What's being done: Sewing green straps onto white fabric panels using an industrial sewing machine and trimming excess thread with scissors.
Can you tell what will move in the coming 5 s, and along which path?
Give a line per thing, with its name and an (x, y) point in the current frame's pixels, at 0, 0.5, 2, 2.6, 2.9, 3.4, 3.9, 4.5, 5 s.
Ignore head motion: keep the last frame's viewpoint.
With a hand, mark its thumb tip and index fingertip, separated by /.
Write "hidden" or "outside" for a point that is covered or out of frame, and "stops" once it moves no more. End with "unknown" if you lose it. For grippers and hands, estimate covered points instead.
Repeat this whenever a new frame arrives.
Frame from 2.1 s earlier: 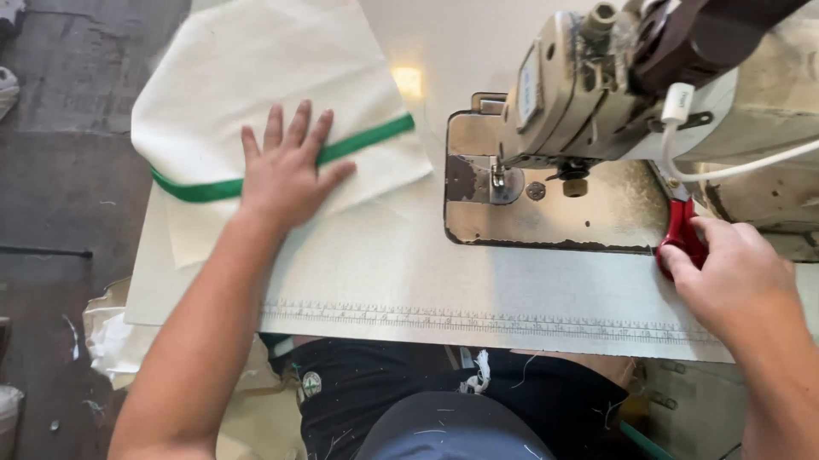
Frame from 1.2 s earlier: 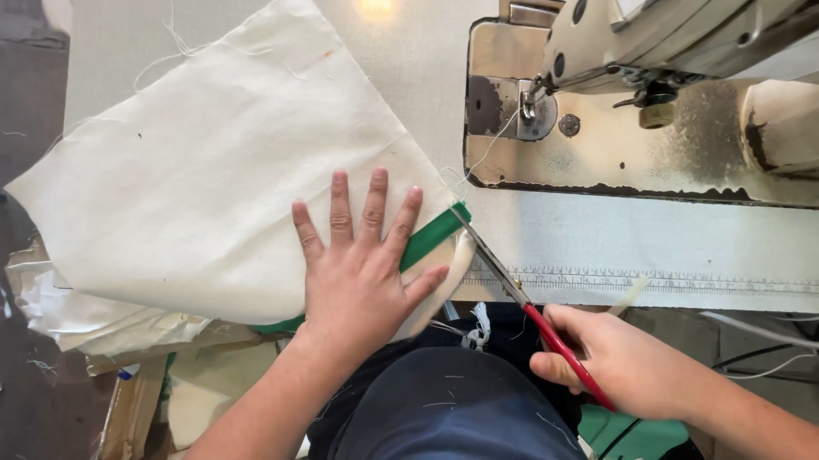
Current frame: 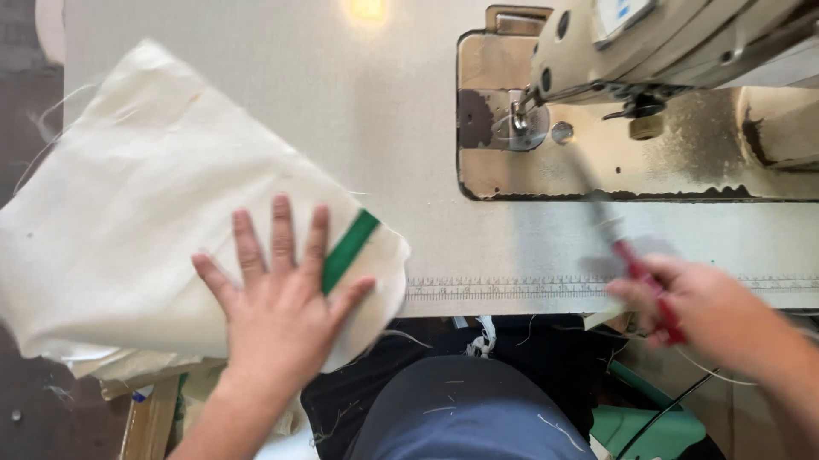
red-handled scissors: (623, 252) (740, 139) (739, 149) stops
white fabric panel: (192, 224) (268, 58) (312, 166) (312, 166) (316, 167) (490, 285) (615, 248) (614, 241) (613, 237)
green strap: (346, 253) (357, 140) (302, 410) (310, 275) (272, 247) (414, 307) (541, 264) (537, 252) (534, 254)
left hand: (372, 282)/(315, 203) outside (184, 448)/outside (165, 38)/(160, 24) (166, 52)/(178, 57) (421, 273)/(410, 221) (520, 256)/(509, 197) (515, 242)/(510, 205) (530, 239)/(533, 187)
right hand: (615, 292)/(611, 282) (681, 183)/(707, 153) (393, 426)/(374, 360) (240, 172)/(193, 184) (241, 192)/(212, 147) (438, 278)/(436, 220) (531, 258)/(532, 200) (538, 231)/(528, 189) (535, 236)/(530, 191)

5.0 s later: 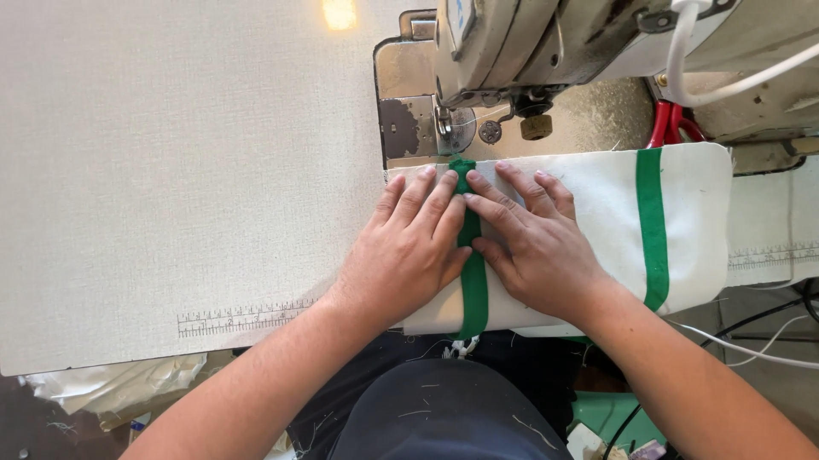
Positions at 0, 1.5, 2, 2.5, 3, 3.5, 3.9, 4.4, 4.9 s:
white fabric panel: (553, 236) (532, 228) (533, 219) (538, 224) (542, 233) (538, 219) (536, 201) (533, 180) (532, 190)
green strap: (472, 262) (444, 252) (443, 240) (449, 268) (453, 263) (452, 243) (449, 214) (450, 212) (445, 222)
left hand: (468, 248)/(462, 196) (442, 215)/(417, 173) (457, 272)/(441, 194) (454, 383)/(447, 408) (454, 239)/(452, 179) (459, 257)/(438, 188) (456, 219)/(435, 152) (459, 293)/(452, 201) (453, 263)/(447, 183)
right hand: (473, 243)/(462, 199) (787, 165)/(814, 136) (526, 260)/(527, 209) (484, 312)/(462, 284) (476, 316)/(446, 308) (471, 314)/(461, 258) (467, 280)/(457, 220) (470, 262)/(465, 224) (470, 308)/(453, 250)

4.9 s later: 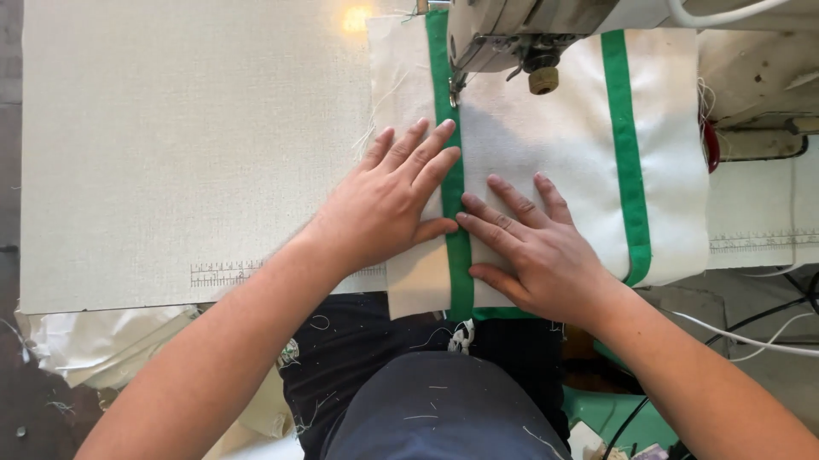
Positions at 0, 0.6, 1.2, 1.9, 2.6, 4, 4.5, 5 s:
white fabric panel: (537, 160) (536, 131) (531, 117) (535, 115) (532, 87) (525, 54) (521, 59) (530, 64)
green strap: (452, 185) (452, 163) (452, 157) (450, 160) (451, 143) (450, 141) (446, 140) (451, 146)
left hand: (458, 227)/(455, 148) (456, 201)/(448, 128) (435, 225)/(437, 160) (459, 218)/(446, 150) (458, 179)/(450, 107) (453, 109)/(448, 46) (453, 108)/(449, 46) (455, 103)/(456, 46)
right hand: (472, 271)/(458, 213) (470, 244)/(459, 183) (474, 248)/(466, 215) (476, 262)/(465, 234) (484, 245)/(467, 209) unknown

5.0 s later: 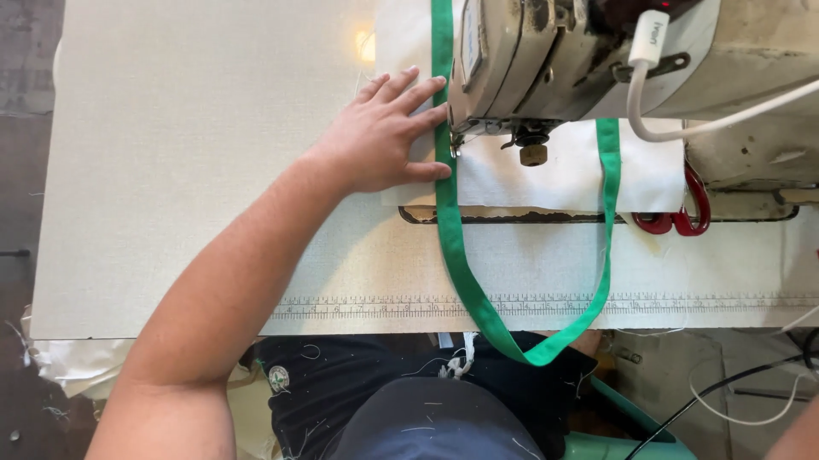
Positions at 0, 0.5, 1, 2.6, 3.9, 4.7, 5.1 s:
white fabric panel: (525, 128) (353, 87) (347, 96) (300, 174) (345, 229) (348, 172) (349, 174)
green strap: (447, 198) (397, 160) (344, 168) (370, 237) (437, 228) (440, 184) (439, 182)
left hand: (451, 161)/(456, 105) (347, 162)/(325, 127) (426, 207)/(438, 177) (305, 284)/(281, 247) (448, 247)/(436, 170) (451, 284)/(446, 200) (444, 391)/(450, 301)

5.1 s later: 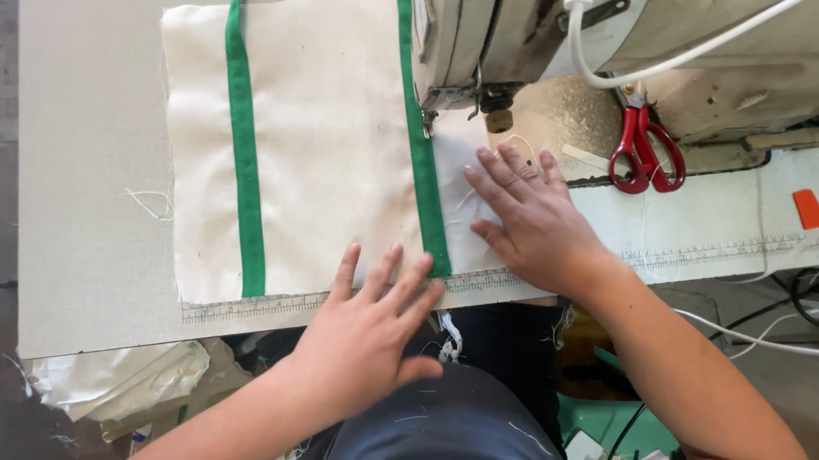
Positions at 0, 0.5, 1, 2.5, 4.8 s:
white fabric panel: (330, 147) (331, 145) (327, 141) (321, 52) (313, 21)
green strap: (421, 147) (419, 143) (420, 139) (406, 55) (402, 19)
left hand: (445, 352)/(443, 263) (450, 258)/(437, 173) (446, 263)/(430, 181) (435, 159)/(424, 95) (438, 148)/(414, 73)
right hand: (473, 226)/(467, 169) (473, 240)/(469, 216) (477, 298)/(451, 270) (654, 147)/(657, 135) unknown

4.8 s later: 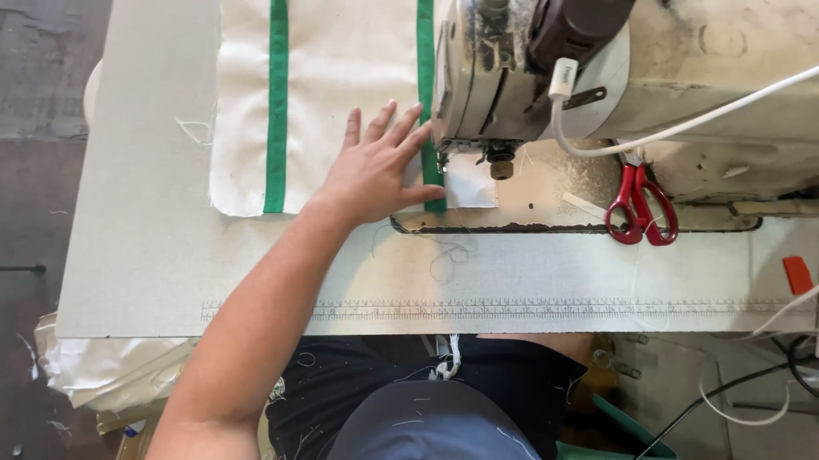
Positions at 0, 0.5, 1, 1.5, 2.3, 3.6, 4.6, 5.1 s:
white fabric panel: (348, 77) (322, 83) (281, 145) stops
green strap: (426, 77) (397, 80) (353, 108) (358, 119) stops
left hand: (447, 192)/(432, 124) (422, 187)/(412, 119) (407, 244)/(386, 167) (427, 293)/(434, 244) (414, 308)/(411, 305) (441, 158)/(434, 147) (448, 287)/(439, 299) (445, 335)/(447, 337)

